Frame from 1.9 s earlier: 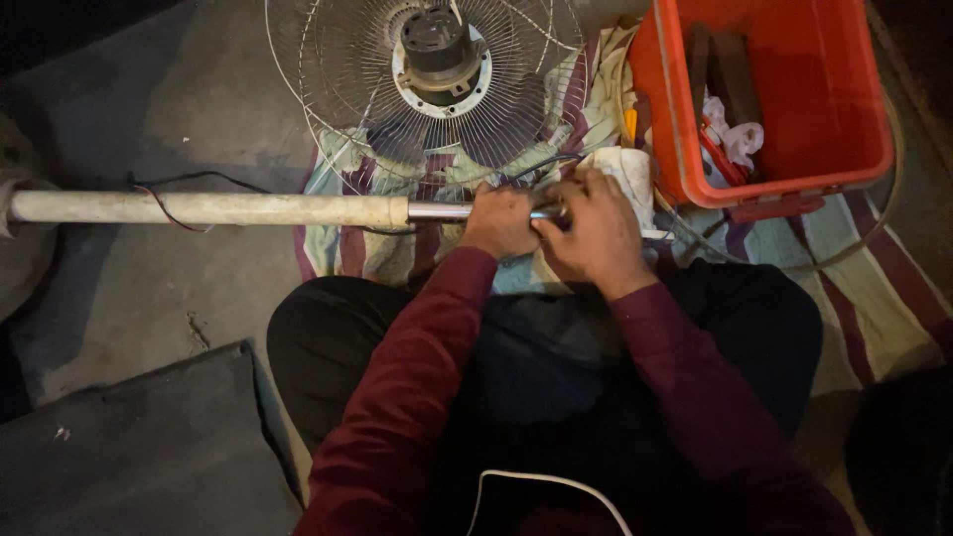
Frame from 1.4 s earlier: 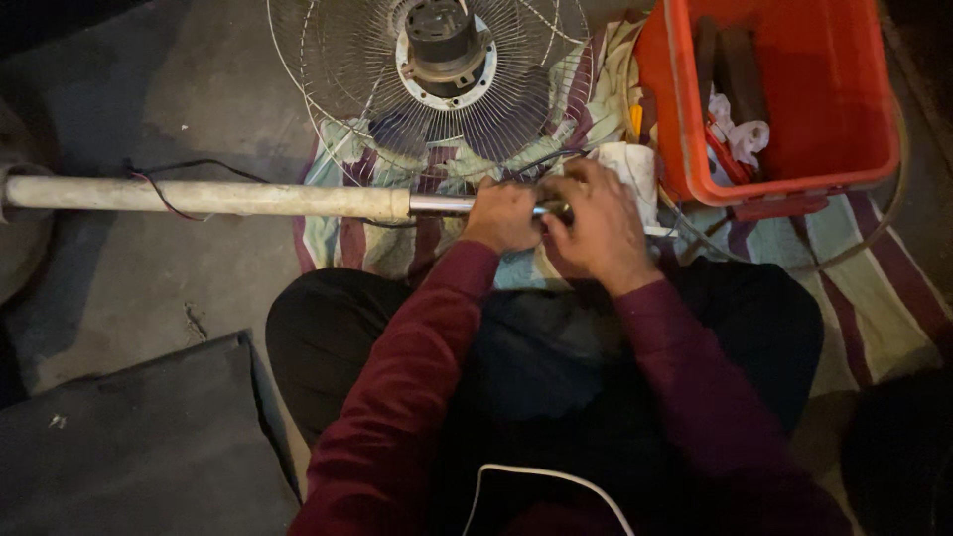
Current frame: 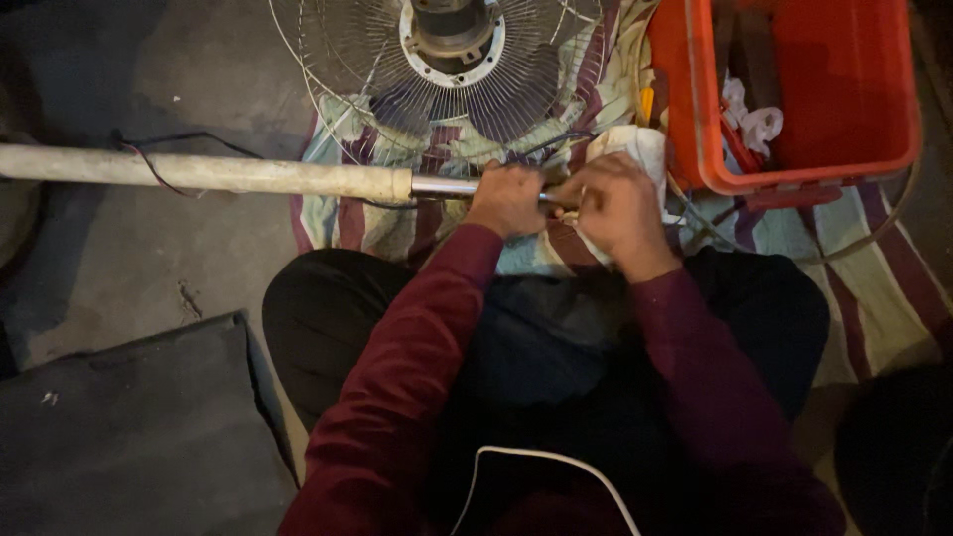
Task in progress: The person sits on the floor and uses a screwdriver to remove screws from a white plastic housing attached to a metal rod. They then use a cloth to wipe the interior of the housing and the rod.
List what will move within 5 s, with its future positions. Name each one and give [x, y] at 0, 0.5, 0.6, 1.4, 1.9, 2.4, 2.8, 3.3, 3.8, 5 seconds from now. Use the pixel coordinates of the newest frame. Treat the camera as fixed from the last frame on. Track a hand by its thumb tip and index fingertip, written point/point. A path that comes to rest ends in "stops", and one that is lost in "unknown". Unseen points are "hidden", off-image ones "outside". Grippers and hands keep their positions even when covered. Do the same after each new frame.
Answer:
fan pole with cream sleeve and chrome rod: [298, 177] [301, 181] [300, 180] [305, 186] [307, 190] [311, 183] [312, 190] [318, 192] [334, 201] [353, 205]
white plastic housing: [633, 161] [633, 161] [633, 161] [628, 165] [621, 166] [625, 169] [624, 173] [632, 186] stops
left hand: [544, 220]/[539, 187] [542, 219]/[543, 186] [547, 216]/[542, 188] [555, 217]/[559, 181] [548, 216]/[552, 182] [544, 226]/[551, 184] [538, 220]/[545, 193] [539, 199]/[544, 189] [547, 204]/[553, 191] [571, 223]/[562, 205]
right hand: [591, 195]/[573, 189] [611, 174]/[601, 182] [580, 205]/[599, 198] [600, 228]/[604, 209] [595, 228]/[599, 209] [593, 227]/[595, 207] [598, 230]/[596, 214] [626, 198]/[619, 185] [608, 217]/[599, 205] [601, 223]/[605, 216]

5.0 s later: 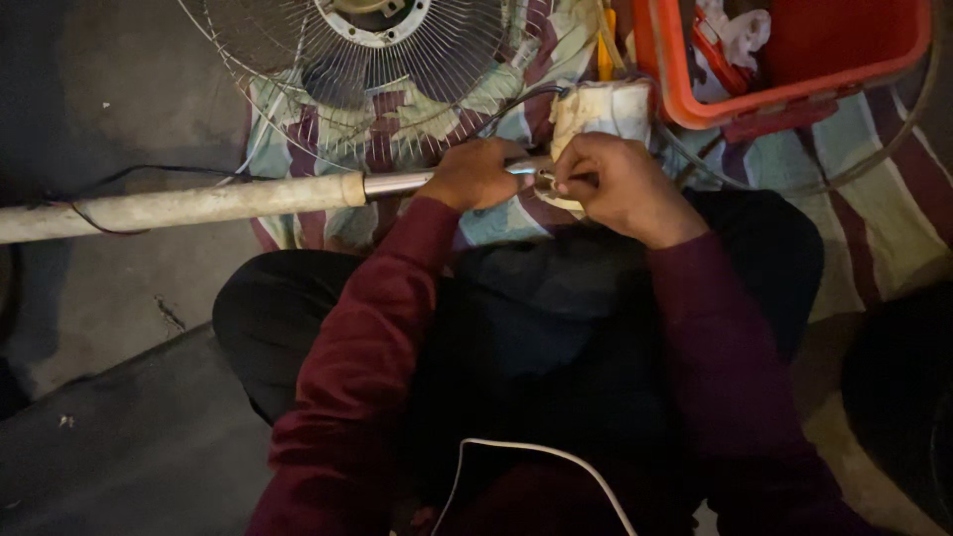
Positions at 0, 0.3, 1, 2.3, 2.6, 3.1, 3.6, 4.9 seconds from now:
fan pole with cream sleeve and chrome rod: [283, 197] [287, 194] [275, 197] [247, 208] [254, 201] [260, 203] stops
white plastic housing: [602, 130] [602, 130] [602, 130] [557, 165] [573, 165] [569, 163] [567, 164] [551, 149]
left hand: [533, 183]/[526, 159] [534, 198]/[523, 166] [518, 197]/[492, 173] [462, 211]/[455, 185] [492, 202]/[484, 175] [492, 195]/[482, 183] [489, 193]/[481, 176] [490, 218]/[487, 176]
right hand: [555, 187]/[560, 179] [562, 186]/[565, 177] [650, 122]/[628, 121] [607, 86]/[603, 76] [635, 73]/[599, 74] [621, 94]/[603, 90] [623, 96]/[599, 90] [515, 155]/[496, 154]

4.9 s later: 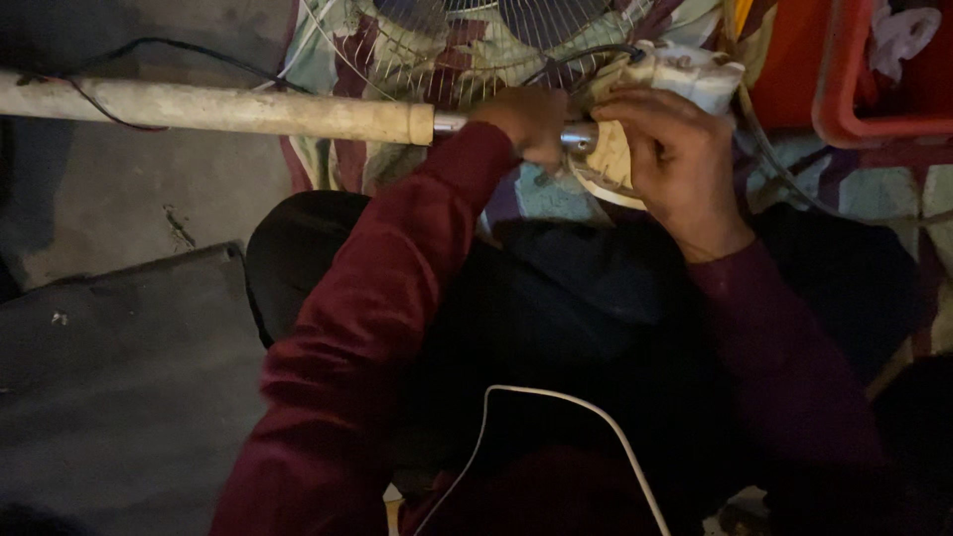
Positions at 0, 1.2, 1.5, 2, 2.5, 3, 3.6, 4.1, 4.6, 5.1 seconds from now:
left hand: [556, 179]/[559, 129] [560, 173]/[570, 105] [553, 169]/[551, 133] [545, 168]/[557, 134] [547, 175]/[555, 133] [555, 175]/[553, 122] [535, 168]/[536, 139] [542, 170]/[548, 124] [545, 170]/[543, 139] [548, 169]/[539, 149]
right hand: [627, 112]/[605, 106] [595, 159]/[601, 138] [579, 174]/[600, 146] [585, 166]/[600, 158] [587, 181]/[601, 166] [592, 183]/[598, 166] [569, 183]/[592, 160] [579, 179]/[594, 162] [592, 173]/[614, 153] [581, 179]/[603, 161]

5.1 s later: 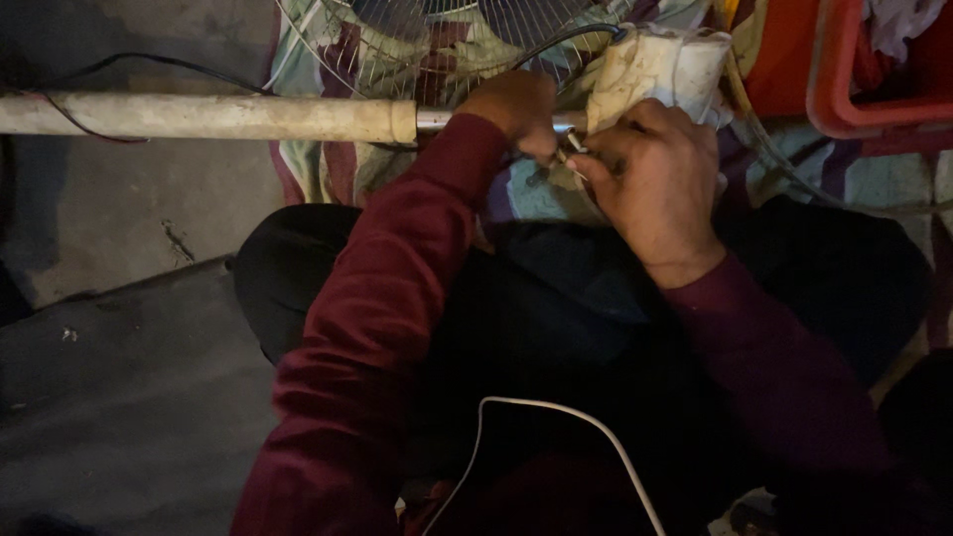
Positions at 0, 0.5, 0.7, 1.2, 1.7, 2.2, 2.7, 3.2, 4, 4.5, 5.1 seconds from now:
fan pole with cream sleeve and chrome rod: [298, 118] [295, 117] [293, 118] [296, 120] [295, 123] [300, 132] [301, 139] [302, 131] stops
left hand: [539, 163]/[530, 142] [536, 158]/[531, 130] [536, 157]/[533, 124] [535, 155]/[538, 125] [539, 160]/[539, 121] [549, 154]/[543, 114] [555, 136]/[549, 109] [556, 143]/[553, 109] [556, 146]/[556, 112] [559, 143]/[555, 114] [554, 158]/[553, 119]
right hand: [569, 169]/[590, 150] [563, 157]/[585, 137] [564, 156]/[584, 137] [567, 160]/[581, 132] [572, 155]/[579, 134] [566, 166]/[582, 152] [553, 161]/[570, 149] [564, 171]/[580, 148] [575, 163]/[585, 153] [583, 164]/[592, 152] [567, 153]/[572, 143]

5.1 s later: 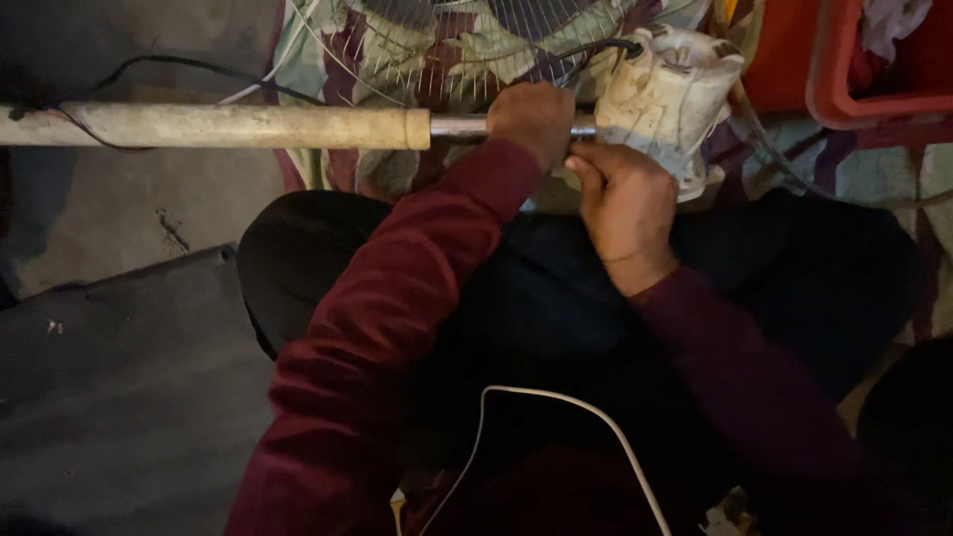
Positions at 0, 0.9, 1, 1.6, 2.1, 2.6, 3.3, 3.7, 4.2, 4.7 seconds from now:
right hand: [572, 157]/[577, 147] [604, 169]/[607, 155] [602, 167]/[606, 155] [588, 161]/[593, 151] [584, 145]/[590, 137] [581, 155]/[586, 140] [577, 161]/[579, 148] [577, 146]/[591, 139] [570, 150]/[595, 151] [575, 158]/[584, 144]

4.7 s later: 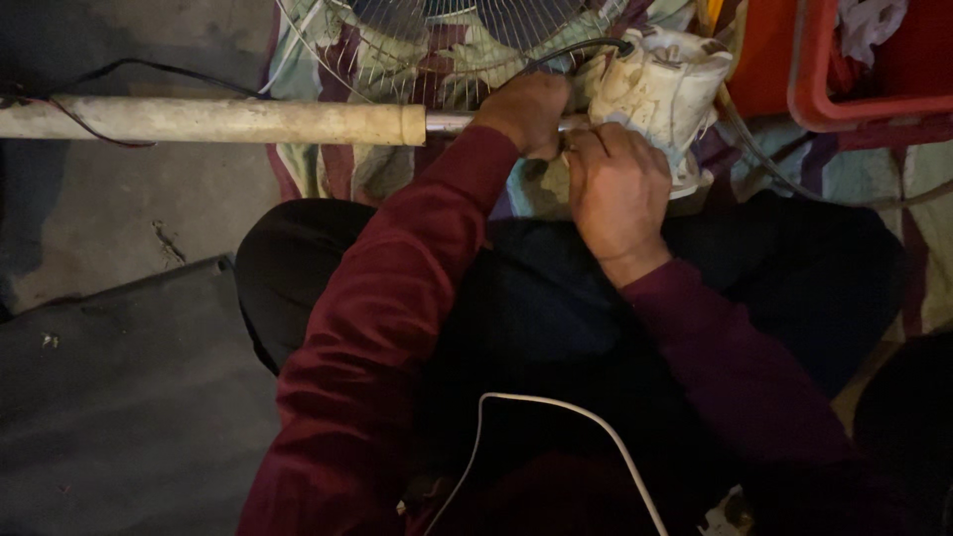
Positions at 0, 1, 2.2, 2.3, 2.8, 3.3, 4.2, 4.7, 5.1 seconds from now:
fan pole with cream sleeve and chrome rod: [301, 122] [297, 125] [298, 115] [298, 113] [292, 113] [285, 108] [284, 87] stops
small metal screw: hidden hidden hidden hidden [576, 131] [575, 127] [576, 102] hidden hidden
left hand: [544, 147]/[549, 116] [541, 155]/[546, 117] [551, 160]/[565, 108] [549, 158]/[563, 114] [554, 151]/[566, 103] [567, 145]/[566, 98] [558, 108]/[568, 73] [561, 107]/[565, 77] [571, 102]/[566, 76]
right hand: [569, 156]/[578, 142] [568, 161]/[580, 149] [585, 155]/[576, 140] [585, 156]/[575, 144] [579, 142]/[588, 127] [593, 138]/[591, 121] [586, 114]/[590, 93] [568, 105]/[591, 109] [580, 109]/[586, 90]

